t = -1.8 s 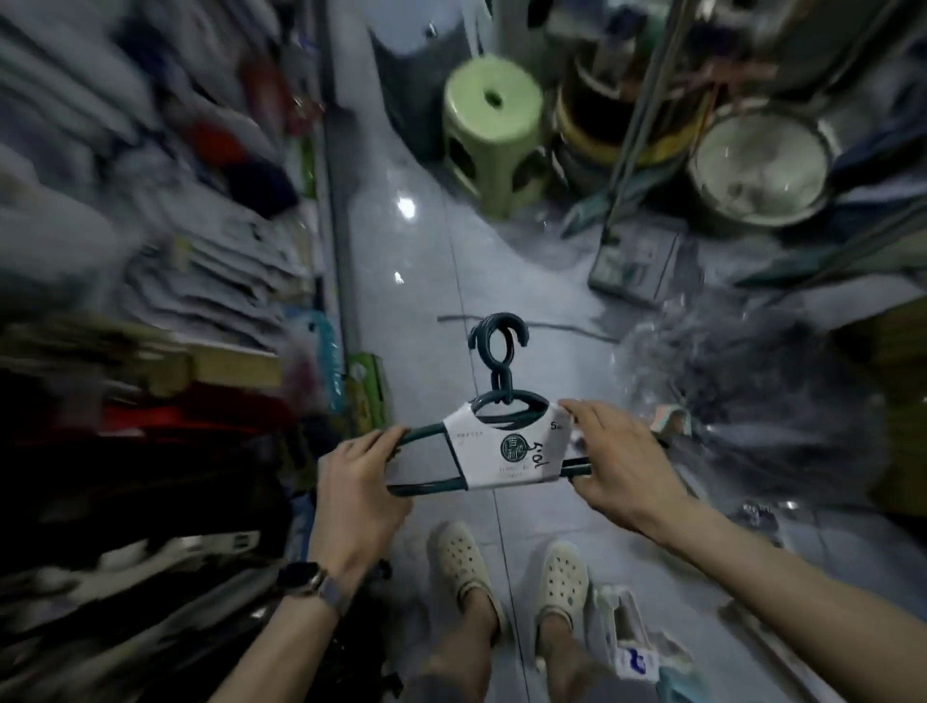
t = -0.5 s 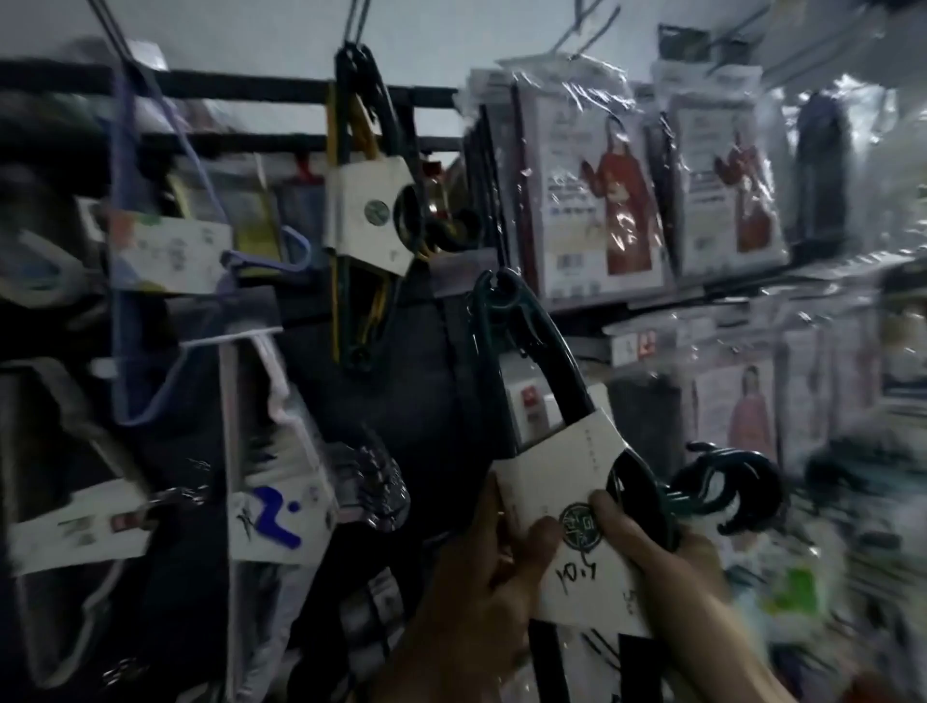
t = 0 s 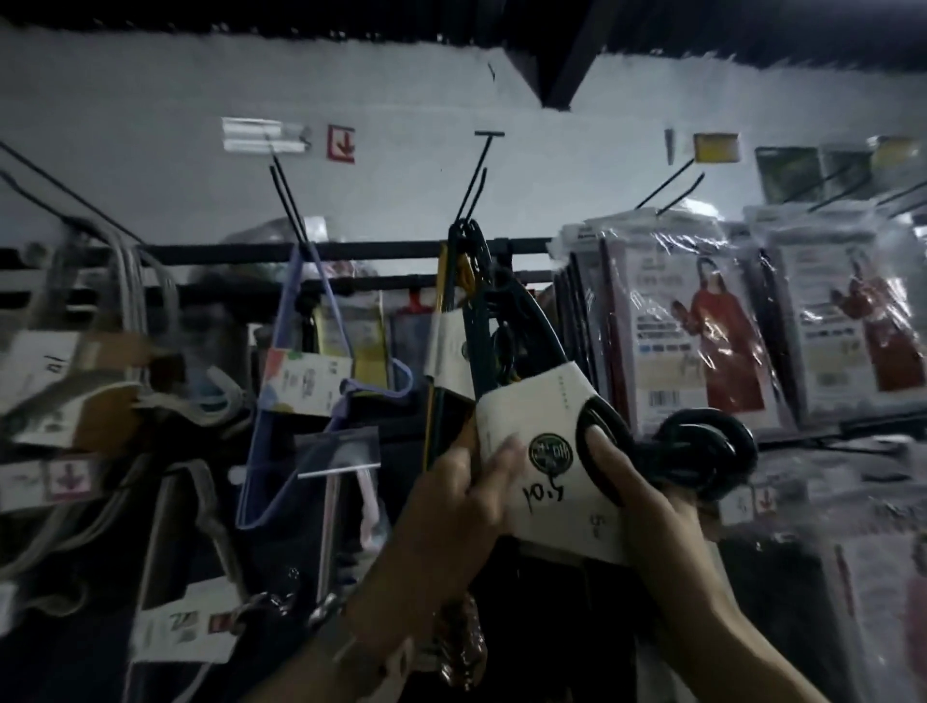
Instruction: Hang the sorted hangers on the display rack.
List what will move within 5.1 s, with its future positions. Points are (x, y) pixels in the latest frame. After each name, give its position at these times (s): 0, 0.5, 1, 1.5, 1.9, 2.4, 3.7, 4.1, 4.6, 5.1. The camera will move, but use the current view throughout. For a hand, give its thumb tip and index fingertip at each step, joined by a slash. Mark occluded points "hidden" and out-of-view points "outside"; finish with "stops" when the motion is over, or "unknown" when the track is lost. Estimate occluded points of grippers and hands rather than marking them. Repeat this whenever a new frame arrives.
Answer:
dark green hanger bundle: (547, 457) (516, 307) (514, 301) (506, 307) (506, 319) (483, 328) (471, 345) stops
left hand: (526, 446)/(532, 437) (499, 257)/(502, 274) (488, 263)/(497, 255) (485, 269)/(486, 241) (479, 288)/(477, 255) (464, 295)/(468, 295) (448, 381)/(434, 389) outside unknown
right hand: (576, 439)/(559, 449) (547, 263)/(531, 285) (541, 263)/(529, 284) (534, 277)/(520, 302) (532, 295)/(516, 322) (498, 303)/(490, 325) (465, 377)/(480, 373) outside unknown

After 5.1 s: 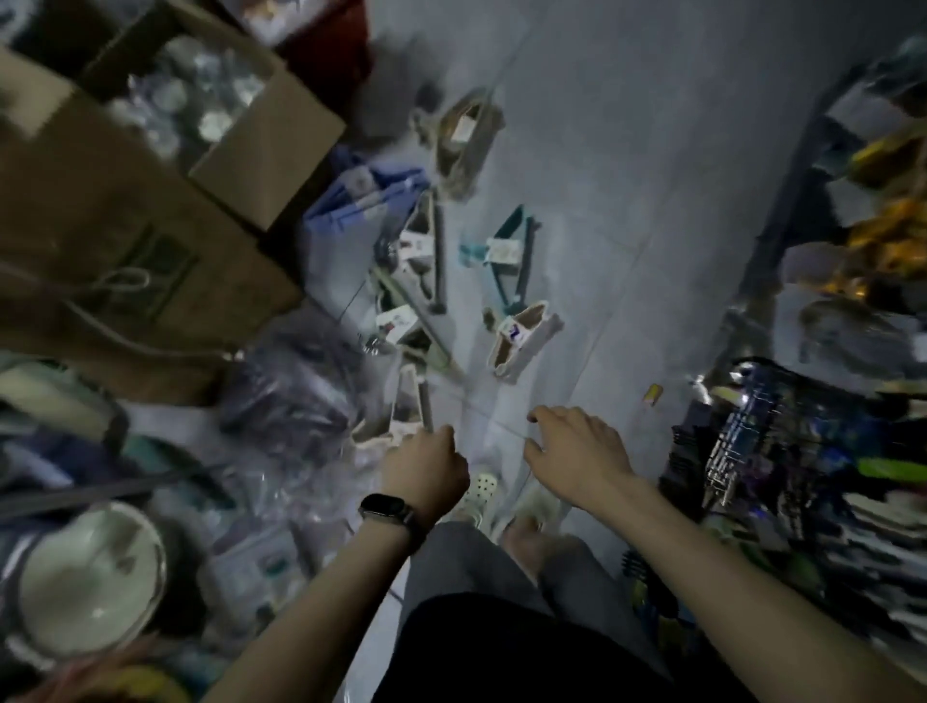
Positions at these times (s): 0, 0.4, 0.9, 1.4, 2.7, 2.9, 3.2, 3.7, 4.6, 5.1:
pink and mint hanger bundle: (406, 413) (406, 413) (404, 431) (404, 447) outside outside outside hidden hidden hidden
left hand: (458, 451)/(449, 455) (424, 469)/(414, 462) (439, 451)/(393, 460) (425, 480)/(393, 473) outside outside outside unknown
right hand: (528, 435)/(532, 411) (453, 435)/(454, 427) (443, 425)/(420, 410) (446, 437)/(427, 430) outside outside outside unknown

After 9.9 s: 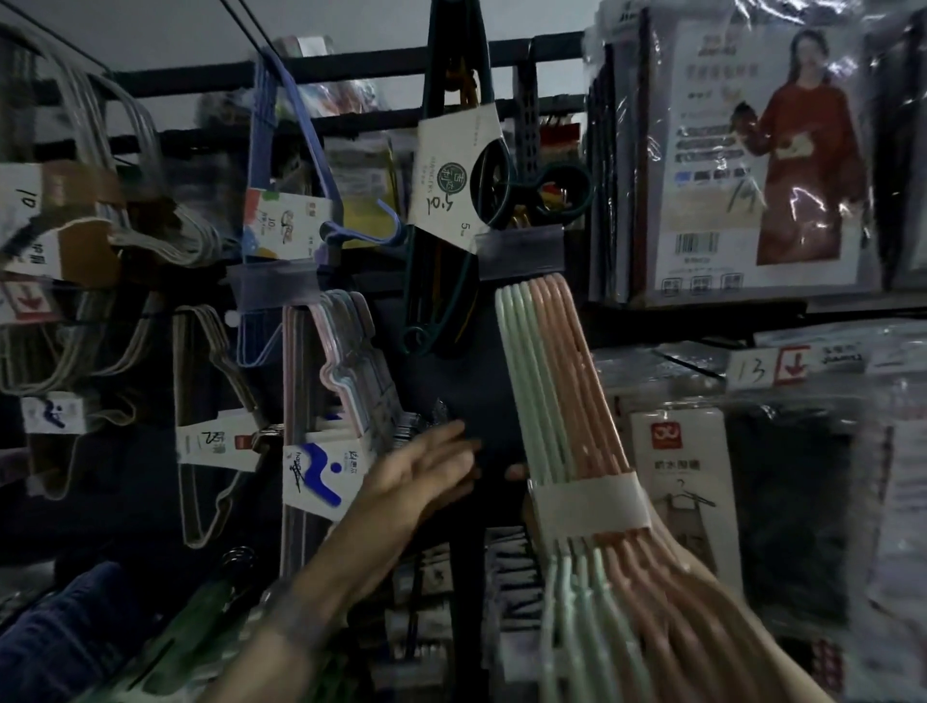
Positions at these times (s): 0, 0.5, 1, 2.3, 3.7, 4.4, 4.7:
pink and mint hanger bundle: hidden (598, 541) (570, 496) (517, 420) hidden hidden hidden

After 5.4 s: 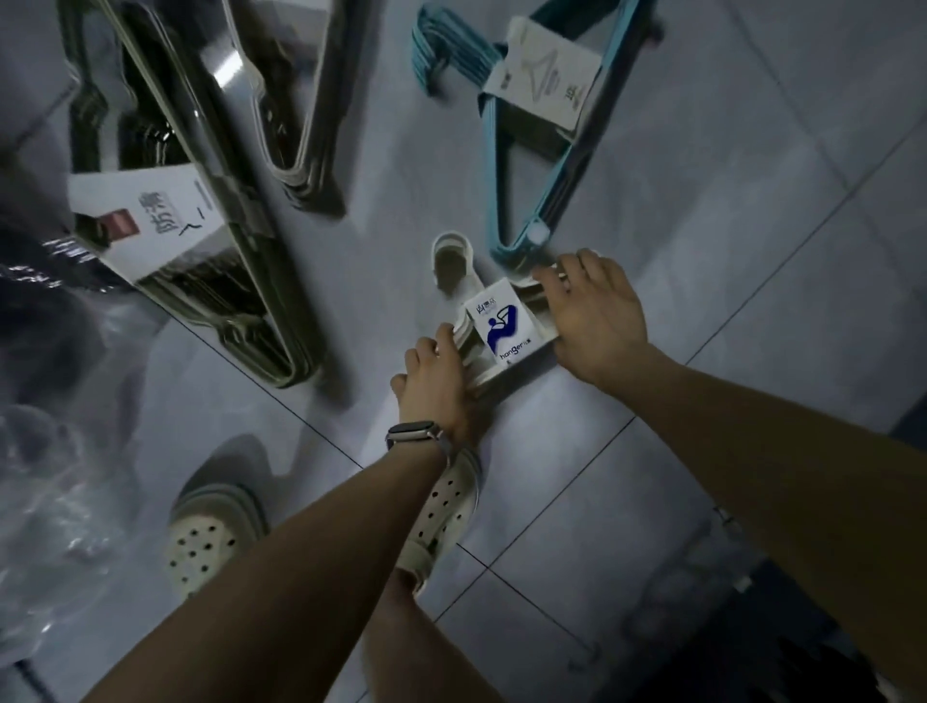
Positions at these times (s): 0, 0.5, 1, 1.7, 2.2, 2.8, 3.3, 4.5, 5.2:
small white hanger pack with blue logo: (504, 325) (686, 493) hidden hidden hidden hidden hidden hidden hidden
left hand: (471, 391)/(451, 329) (479, 666)/(540, 395) unknown
right hand: (570, 349)/(550, 276) (794, 654)/(850, 395) unknown

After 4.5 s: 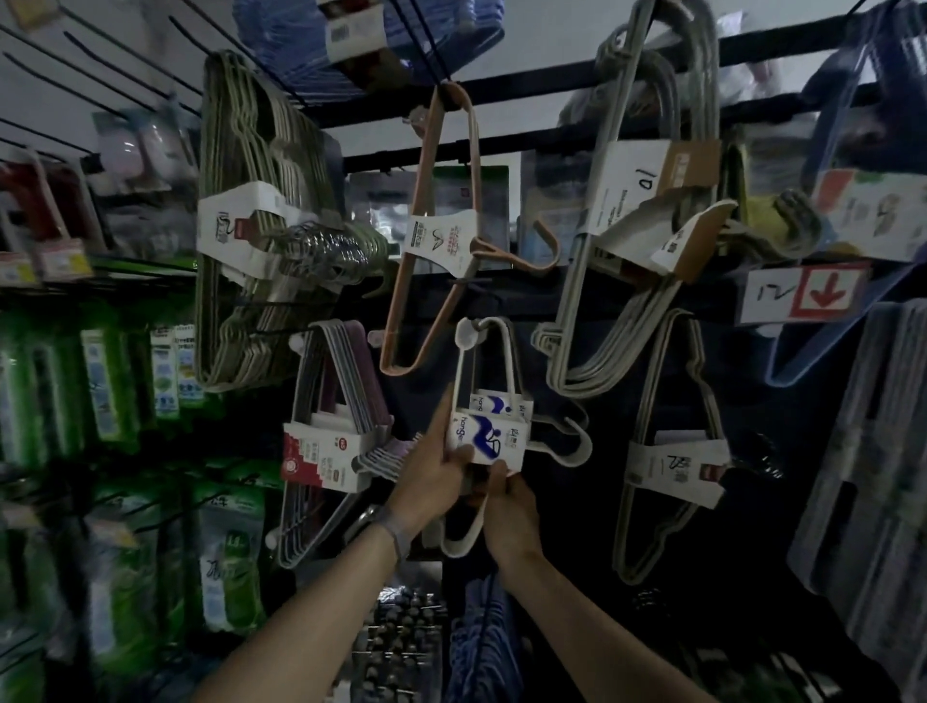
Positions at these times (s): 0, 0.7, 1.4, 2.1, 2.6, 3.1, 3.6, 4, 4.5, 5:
small white hanger pack with blue logo: (488, 438) (498, 418) hidden hidden hidden hidden hidden hidden hidden (449, 490)
left hand: (469, 446)/(459, 381) (468, 470)/(477, 454) unknown
right hand: (499, 460)/(478, 475) (507, 460)/(501, 485) outside unknown

